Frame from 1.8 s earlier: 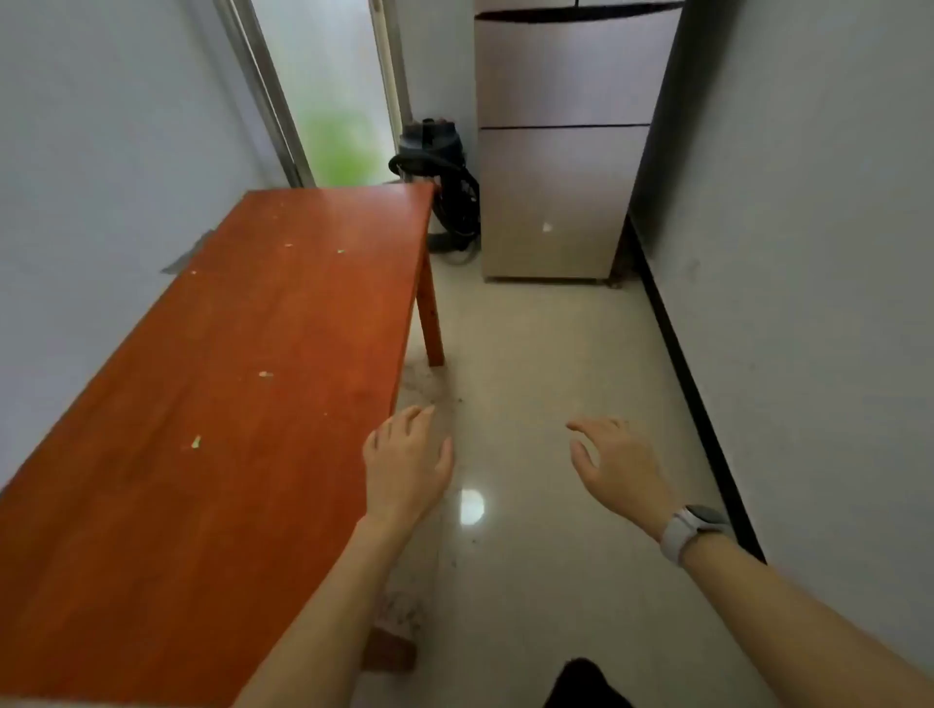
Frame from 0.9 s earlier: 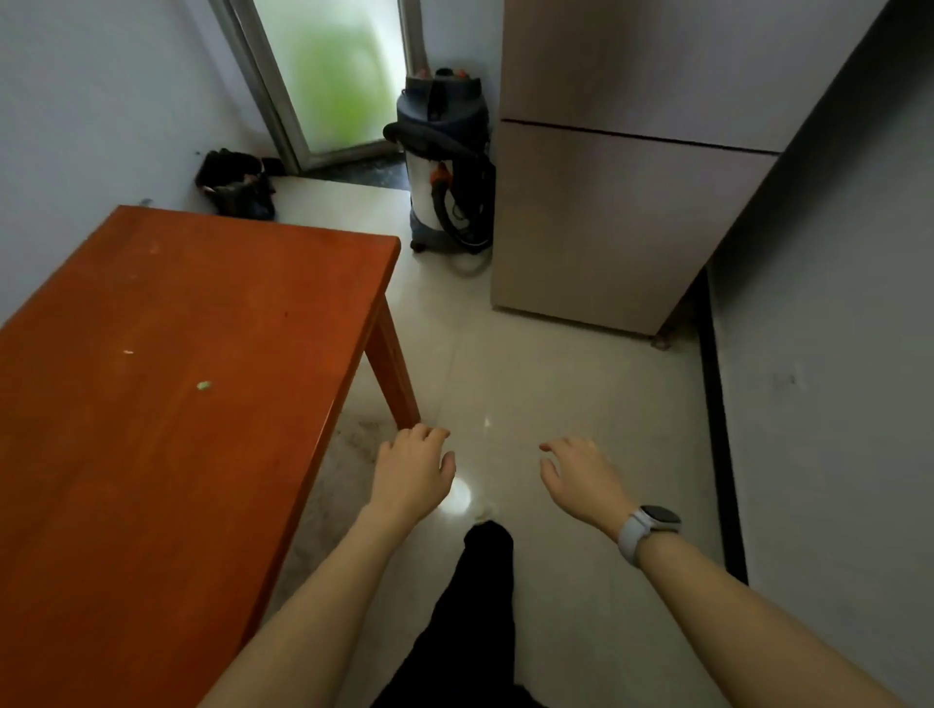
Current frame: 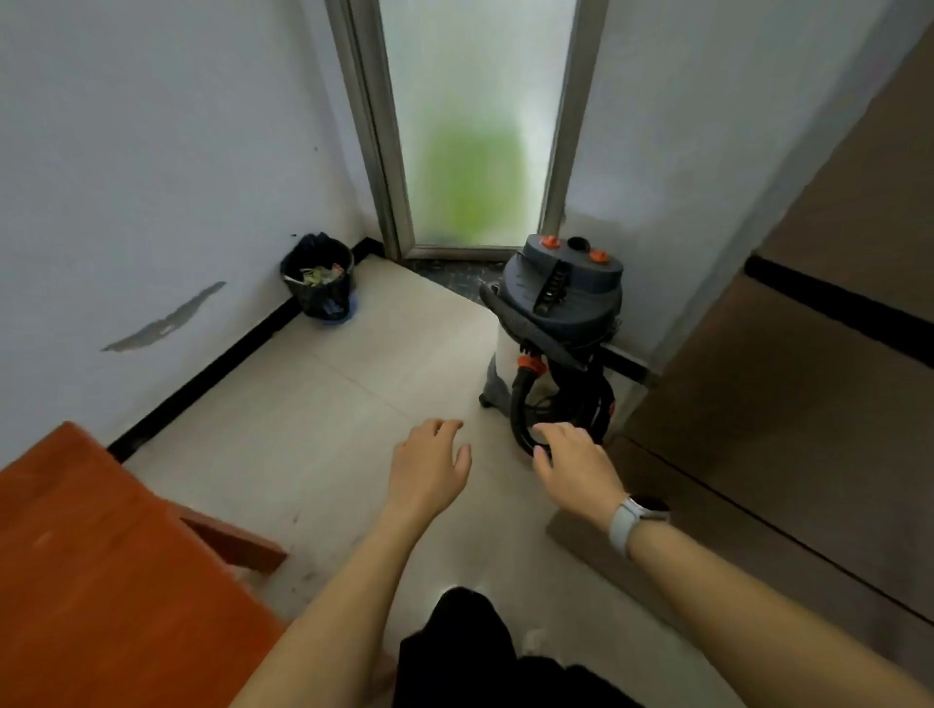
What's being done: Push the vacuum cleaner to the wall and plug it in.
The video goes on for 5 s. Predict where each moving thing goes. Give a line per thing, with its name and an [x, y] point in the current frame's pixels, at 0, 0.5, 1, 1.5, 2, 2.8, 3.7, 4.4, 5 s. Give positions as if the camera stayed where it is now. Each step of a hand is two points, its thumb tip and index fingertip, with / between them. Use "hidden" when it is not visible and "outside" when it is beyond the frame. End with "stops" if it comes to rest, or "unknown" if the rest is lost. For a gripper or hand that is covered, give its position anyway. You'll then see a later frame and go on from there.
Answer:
gray canister vacuum cleaner: [555, 321] [555, 321] [555, 321] [555, 321] [550, 327] [438, 403] [461, 559] outside outside
left hand: [465, 437]/[457, 412] [394, 252]/[393, 245] [471, 183]/[476, 182] [534, 210]/[554, 206] [526, 257]/[554, 250] [434, 324]/[459, 346] [502, 499]/[508, 533] [650, 685]/outside outside
right hand: [537, 442]/[534, 422] [452, 264]/[453, 260] [510, 209]/[517, 209] [548, 262]/[571, 272] [549, 276]/[566, 293] [434, 343]/[418, 372] [454, 511]/[438, 546] [617, 705]/outside outside

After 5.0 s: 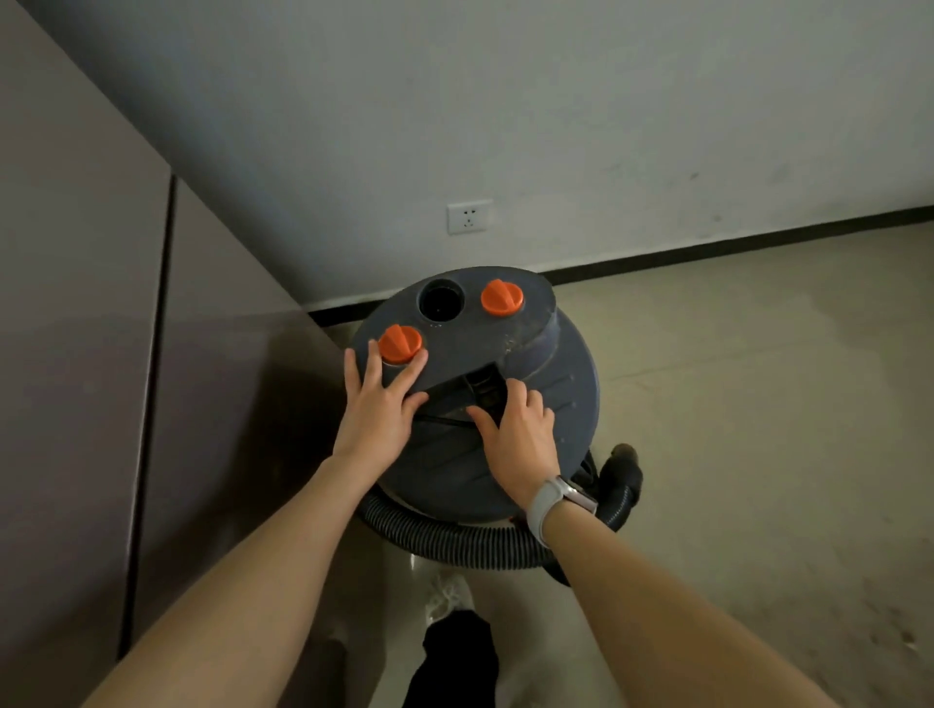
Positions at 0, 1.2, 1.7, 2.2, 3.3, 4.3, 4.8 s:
gray canister vacuum cleaner: [474, 394] [466, 376] [475, 379] stops
black power cord with plug: hidden [298, 312] [505, 182] [766, 143] outside outside [832, 322]
left hand: [421, 392]/[419, 341] [297, 299]/[305, 305] [487, 177]/[494, 190] [746, 154]/[730, 161] outside outside [826, 322]/[827, 306]
right hand: [475, 401]/[507, 375] [507, 325]/[500, 292] [524, 215]/[494, 168] [817, 128]/[788, 146] outside outside [861, 282]/[839, 299]

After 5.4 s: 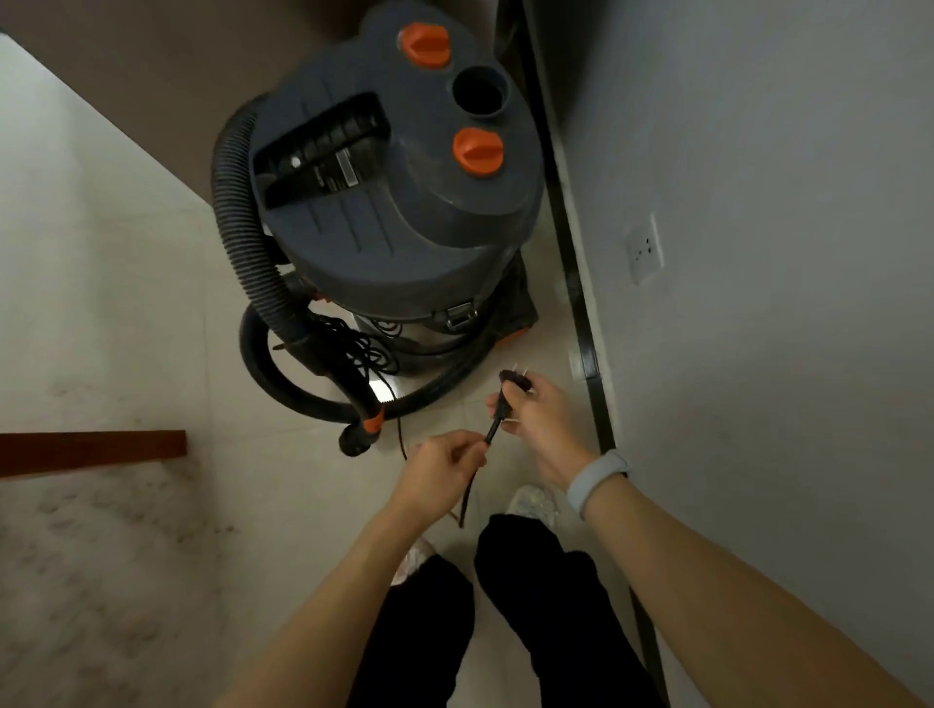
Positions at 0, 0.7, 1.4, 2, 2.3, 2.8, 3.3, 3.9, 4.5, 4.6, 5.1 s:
black power cord with plug: [504, 401] [458, 368] [448, 356] [469, 357] [497, 307] [531, 317] [544, 335] [583, 322] [584, 349] [591, 339] [600, 333]
left hand: [482, 441]/[492, 441] [391, 384]/[395, 364] [445, 367]/[444, 373] [463, 376]/[457, 384] [427, 326]/[437, 350] [458, 331]/[465, 344] [496, 347]/[491, 369] [524, 329]/[525, 294] [556, 349]/[551, 353] [559, 336]/[548, 349] [574, 327]/[578, 331]
right hand: [504, 385]/[498, 379] [454, 370]/[451, 351] [448, 379]/[446, 350] [490, 340]/[481, 335] [556, 308]/[549, 306] [592, 327]/[593, 318] [581, 329]/[591, 318] [629, 335]/[623, 322] [603, 351]/[602, 343] [606, 344]/[603, 339] [608, 341]/[609, 327]

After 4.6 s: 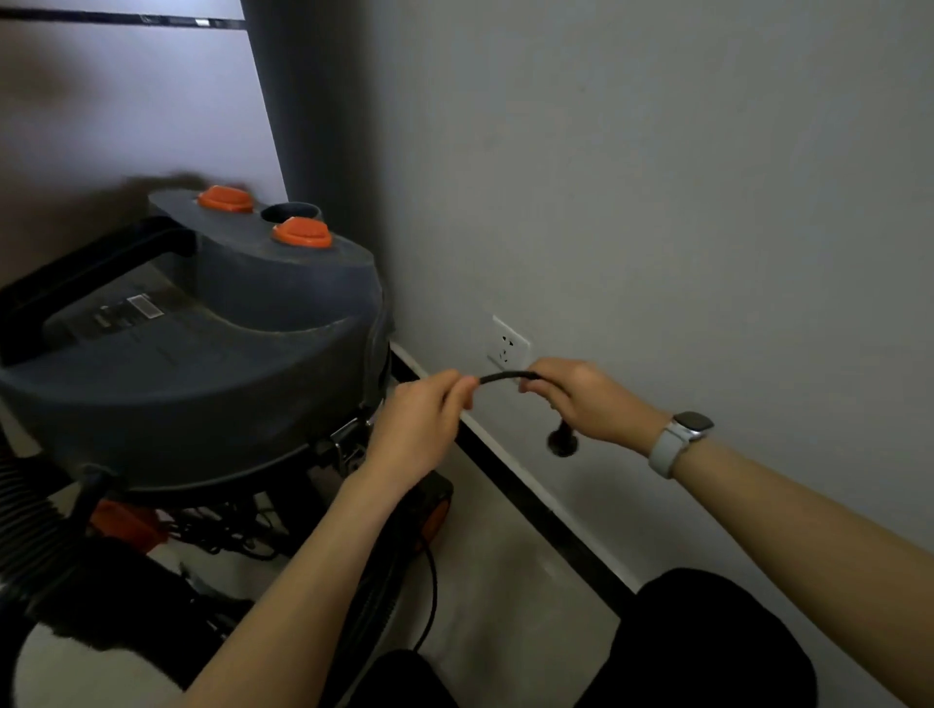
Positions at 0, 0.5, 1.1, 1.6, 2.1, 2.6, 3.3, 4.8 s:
black power cord with plug: [508, 375] [513, 380] [495, 340] [499, 342] stops
left hand: [473, 377]/[470, 406] [484, 382]/[492, 391] [484, 355]/[480, 336] [486, 351]/[483, 361] [490, 353]/[486, 346] [489, 358]/[501, 371] [486, 350]/[482, 351] [499, 349]/[492, 350]
right hand: [525, 379]/[520, 384] [526, 385]/[518, 379] [534, 358]/[524, 326] [569, 367]/[547, 330] [549, 366]/[548, 326] [555, 366]/[553, 326] [565, 362]/[552, 324] [563, 363]/[541, 347]

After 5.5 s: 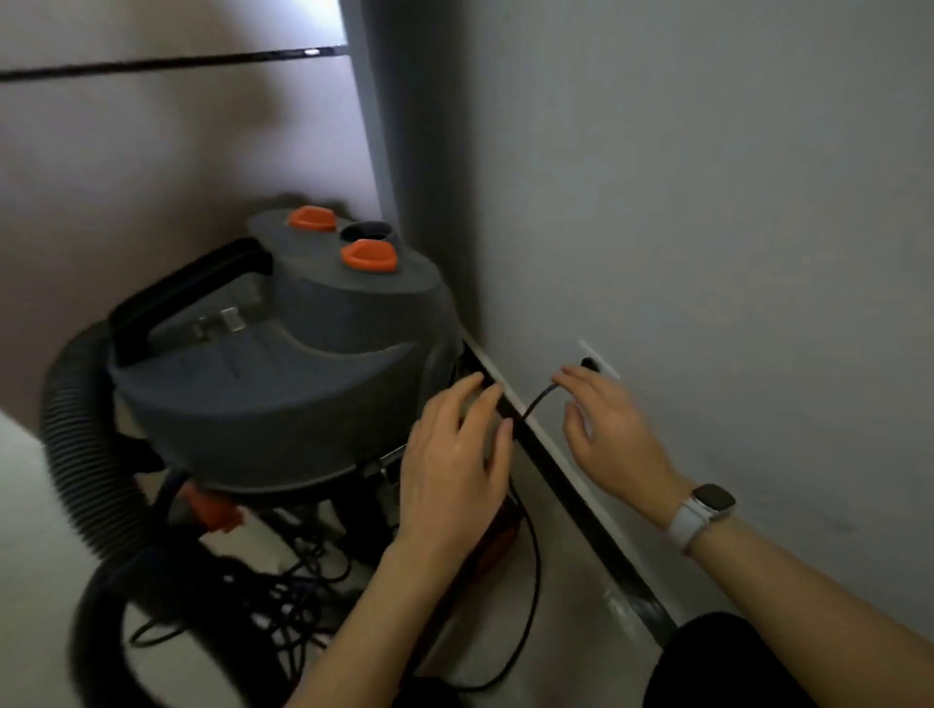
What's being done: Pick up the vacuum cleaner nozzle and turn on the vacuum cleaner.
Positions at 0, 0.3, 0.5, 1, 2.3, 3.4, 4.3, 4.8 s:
black vacuum hose with orange-trimmed nozzle: [219, 628] [219, 628] [219, 696] [139, 606] hidden outside outside outside
left hand: [503, 419]/[495, 386] [219, 433]/[198, 388] [176, 478]/[63, 451] [92, 385]/[42, 381] unknown
right hand: [567, 401]/[556, 380] [379, 423]/[364, 372] [318, 428]/[304, 368] [341, 435]/[316, 383] unknown

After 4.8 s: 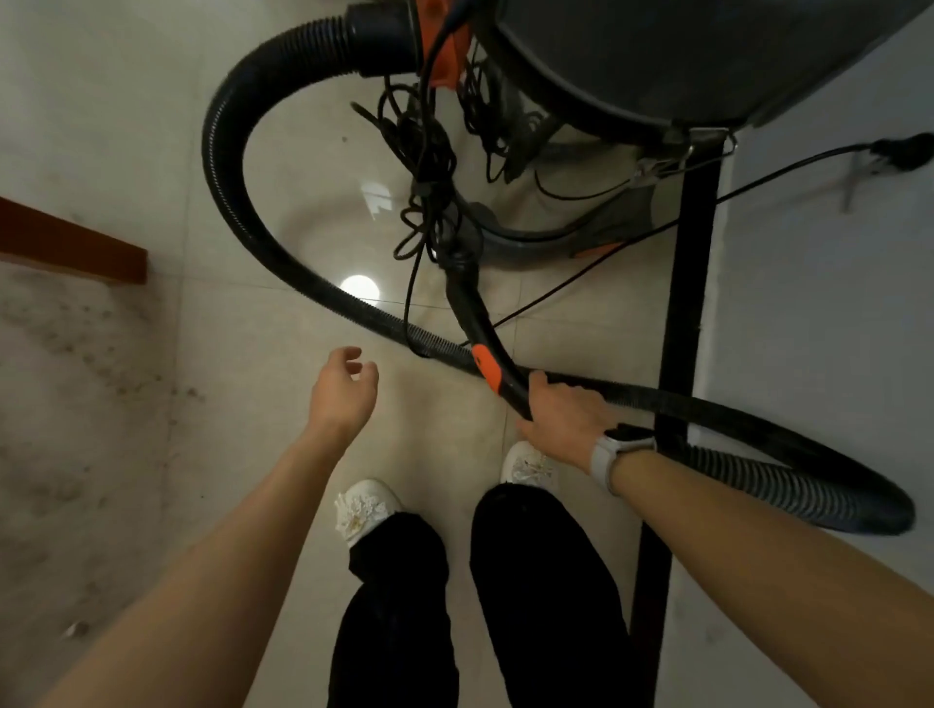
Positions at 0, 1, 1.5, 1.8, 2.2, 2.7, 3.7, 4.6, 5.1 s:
black vacuum hose with orange-trimmed nozzle: [493, 372] [363, 307] [373, 344] [425, 350] [406, 401] [105, 590] hidden hidden hidden
left hand: [367, 359]/[356, 346] [338, 281]/[348, 280] [345, 327]/[350, 324] [398, 329]/[397, 336] [357, 371]/[327, 362] outside unknown
right hand: [517, 412]/[532, 392] [367, 324]/[369, 286] [449, 326]/[448, 299] [507, 341]/[512, 294] [566, 384]/[569, 331] [542, 421]/[544, 363] unknown

